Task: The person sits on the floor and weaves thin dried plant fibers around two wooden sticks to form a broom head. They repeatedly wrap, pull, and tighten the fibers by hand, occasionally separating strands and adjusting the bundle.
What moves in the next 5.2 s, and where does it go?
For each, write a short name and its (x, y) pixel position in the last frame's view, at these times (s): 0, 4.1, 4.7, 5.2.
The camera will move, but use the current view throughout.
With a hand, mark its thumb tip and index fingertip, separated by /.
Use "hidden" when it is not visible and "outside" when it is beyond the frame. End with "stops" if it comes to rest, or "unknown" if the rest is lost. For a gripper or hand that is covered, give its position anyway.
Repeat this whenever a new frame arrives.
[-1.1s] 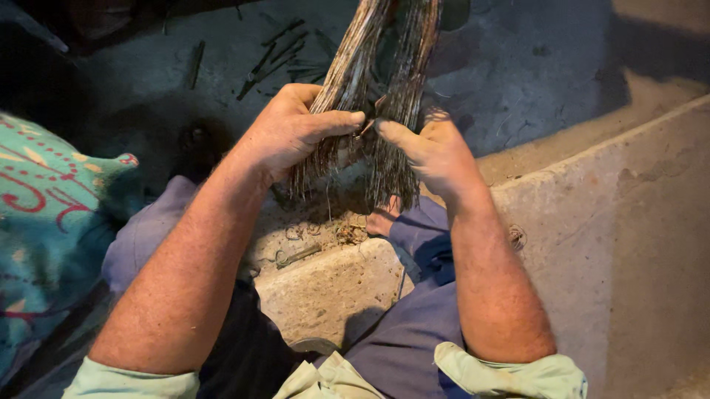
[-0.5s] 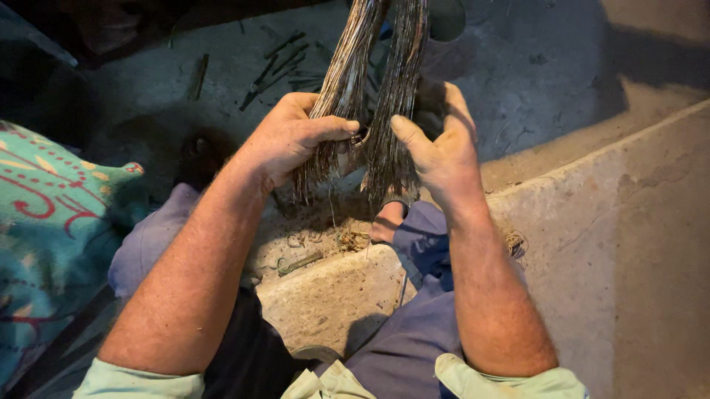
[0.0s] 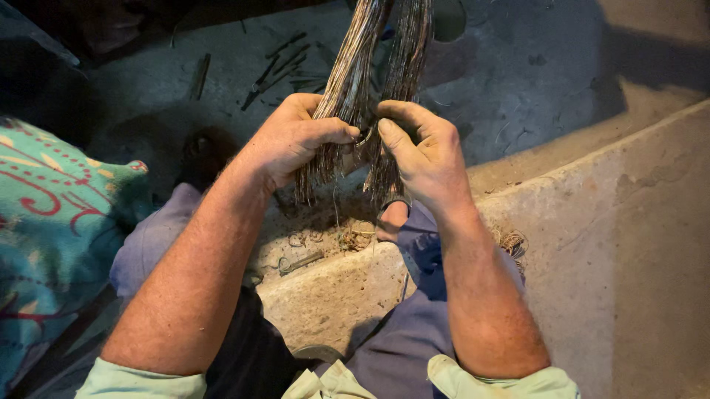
thin bundle of copper-colored strands: (375, 86) (500, 62) (458, 46) (489, 31)
right hand: (382, 123)/(378, 107) (470, 44)/(487, 22) (449, 71)/(458, 52) (423, 106)/(420, 70)

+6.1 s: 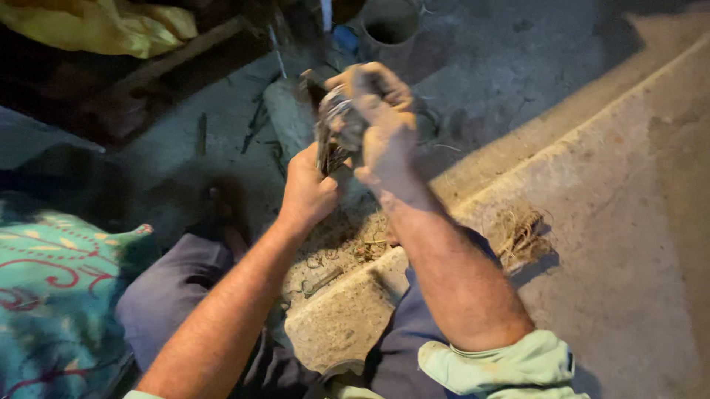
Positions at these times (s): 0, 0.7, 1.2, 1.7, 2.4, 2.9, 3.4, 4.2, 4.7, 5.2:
thin bundle of copper-colored strands: (338, 122) (329, 124) (335, 134) (387, 156) hidden hidden hidden (540, 301) stops
thick bundle of copper-colored strands: hidden hidden hidden hidden hidden hidden hidden (362, 144) (340, 135) (362, 127)
hollow metal cylinder housing: (288, 114) (288, 114) (288, 114) (288, 114) (288, 114) (295, 119) (297, 126) (308, 171) (314, 167) (285, 192)
long forked stick: (277, 53) (277, 53) (277, 53) (277, 53) (277, 53) hidden hidden (391, 151) (380, 110) (381, 103)
left hand: (354, 168)/(354, 142) (309, 184)/(312, 177) (287, 180)/(302, 213) (350, 181)/(348, 163) (282, 147)/(260, 137) (297, 80)/(286, 79) (297, 85)/(282, 79) (332, 174)/(332, 160) (324, 184)/(321, 167) (336, 128)/(328, 31)
right hand: (349, 75)/(343, 83) (333, 69)/(323, 125) (323, 120)/(292, 126) (444, 73)/(432, 102) (600, 250)/(624, 258) (422, 246)/(426, 214) (412, 283)/(414, 244) (346, 210)/(362, 177) (331, 159)/(345, 123) (328, 154)/(364, 94)

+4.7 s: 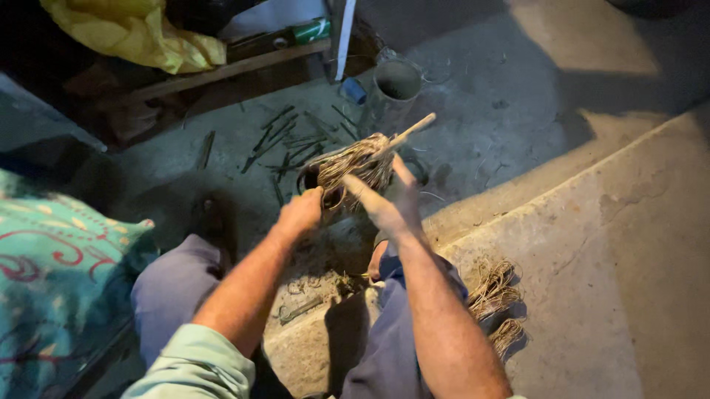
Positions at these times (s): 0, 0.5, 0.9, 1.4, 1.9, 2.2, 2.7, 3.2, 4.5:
thick bundle of copper-colored strands: (353, 164) (369, 161) (373, 132) (365, 128) (355, 134) (351, 137) (346, 137) (356, 134) (346, 133)
hollow metal cylinder housing: (319, 191) (308, 208) stops
long forked stick: (383, 152) (387, 145) (393, 139) (383, 134) (372, 136) (369, 137) (363, 139) (355, 136) (343, 151)
left hand: (324, 208)/(323, 193) (362, 154)/(366, 85) (377, 162)/(379, 111) (366, 153)/(354, 118) (355, 155)/(345, 124) (337, 161)/(343, 128) (339, 163)/(337, 130) (340, 159)/(329, 129) (317, 178)/(322, 167)
right hand: (346, 180)/(360, 155) (342, 178)/(377, 135) (362, 171)/(370, 139) (359, 165)/(356, 142) (350, 172)/(343, 149) (340, 170)/(342, 151) (346, 154)/(350, 132) (349, 166)/(352, 140) (346, 167)/(349, 158)

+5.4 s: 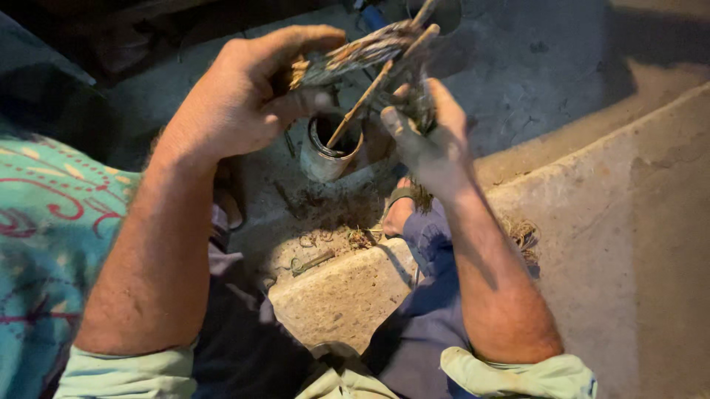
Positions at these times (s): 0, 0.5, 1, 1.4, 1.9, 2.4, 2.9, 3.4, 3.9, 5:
thick bundle of copper-colored strands: (383, 47) (504, 67) (347, 169) (309, 242) (293, 252) (285, 255) (282, 258) (331, 259) (323, 266) (240, 217)
left hand: (337, 101)/(347, 30) (361, 136)/(364, 26) (296, 235)/(291, 222) (248, 214)/(317, 211) (306, 213)/(301, 201) (272, 207)/(267, 207) (272, 219)/(266, 214) (321, 229)/(311, 215) (319, 244)/(298, 192) (277, 214)/(282, 214)
right hand: (386, 109)/(399, 94) (448, 165)/(478, 140) (353, 228)/(369, 218) (333, 255)/(341, 244) (334, 257)/(326, 249) (328, 263)/(329, 249) (303, 288)/(325, 284) (357, 227)/(360, 220) (340, 233)/(341, 230) (307, 276)/(324, 227)

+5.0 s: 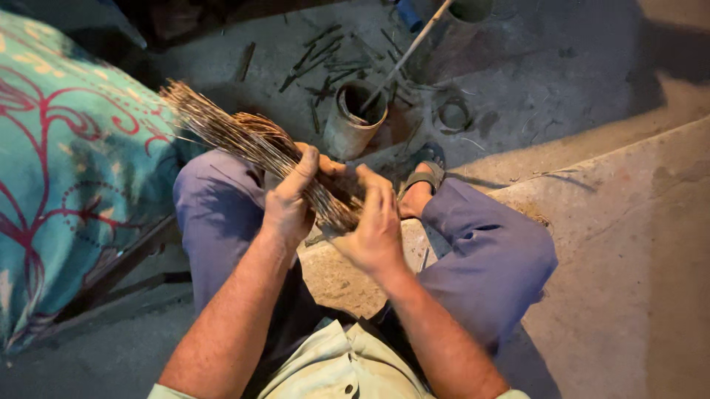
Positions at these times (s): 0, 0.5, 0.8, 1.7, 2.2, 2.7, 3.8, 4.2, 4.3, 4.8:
thick bundle of copper-colored strands: (277, 155) (290, 170) (295, 200) (299, 174) (676, 301) (492, 393) hidden hidden hidden hidden
small coil of copper-colored strands: hidden hidden hidden hidden hidden hidden (337, 115) (343, 117) (346, 120) (352, 126)
left hand: (312, 154)/(316, 158) (349, 179)/(348, 183) (349, 194)/(345, 190) (337, 186)/(331, 157) (334, 201)/(332, 171) (332, 216)/(333, 193) (322, 111)/(311, 93) (331, 110)/(334, 98) (331, 117)/(338, 105) (338, 121)/(343, 121)
right hand: (331, 225)/(353, 177) (334, 213)/(338, 200) (326, 204)/(330, 198) (322, 238)/(328, 220) (600, 318)/(601, 328) (521, 373)/(528, 378) (377, 133)/(384, 123) (368, 129)/(376, 117) (365, 125)/(370, 114) (364, 119)/(368, 108)

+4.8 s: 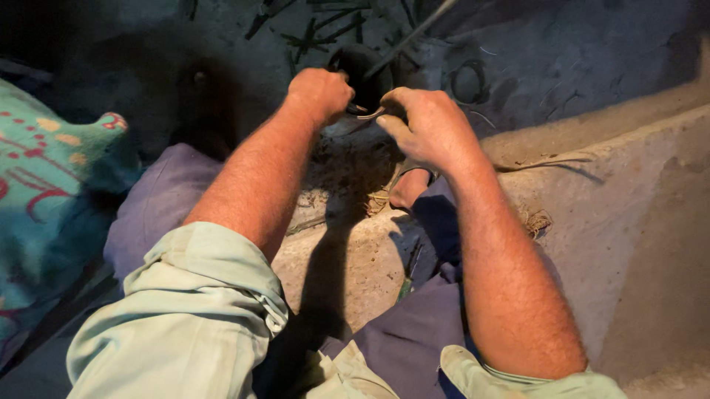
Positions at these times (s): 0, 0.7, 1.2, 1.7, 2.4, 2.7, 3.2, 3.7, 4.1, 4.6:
hollow metal cylinder housing: (357, 91) (360, 99) (369, 114) (357, 117) (356, 119) (360, 119) (359, 122) stops
small coil of copper-colored strands: (357, 110) (362, 115) (381, 126) (361, 129) (357, 130) (361, 117) stops
left hand: (338, 101)/(343, 98) (348, 110)/(346, 103) (376, 125)/(366, 121) (351, 122)/(354, 82) (357, 126)/(346, 83) (365, 111)/(347, 77) (344, 136)/(364, 77) (345, 142)/(365, 80) (343, 148)/(363, 76) (353, 136)/(359, 78)
right hand: (380, 121)/(386, 102) (395, 130)/(401, 111) (403, 138)/(408, 117) (363, 138)/(378, 103) (365, 129)/(381, 110) (369, 112)/(385, 107) (367, 139)/(377, 105) (366, 131)/(377, 108) (366, 142)/(375, 104) (365, 143)/(375, 104)

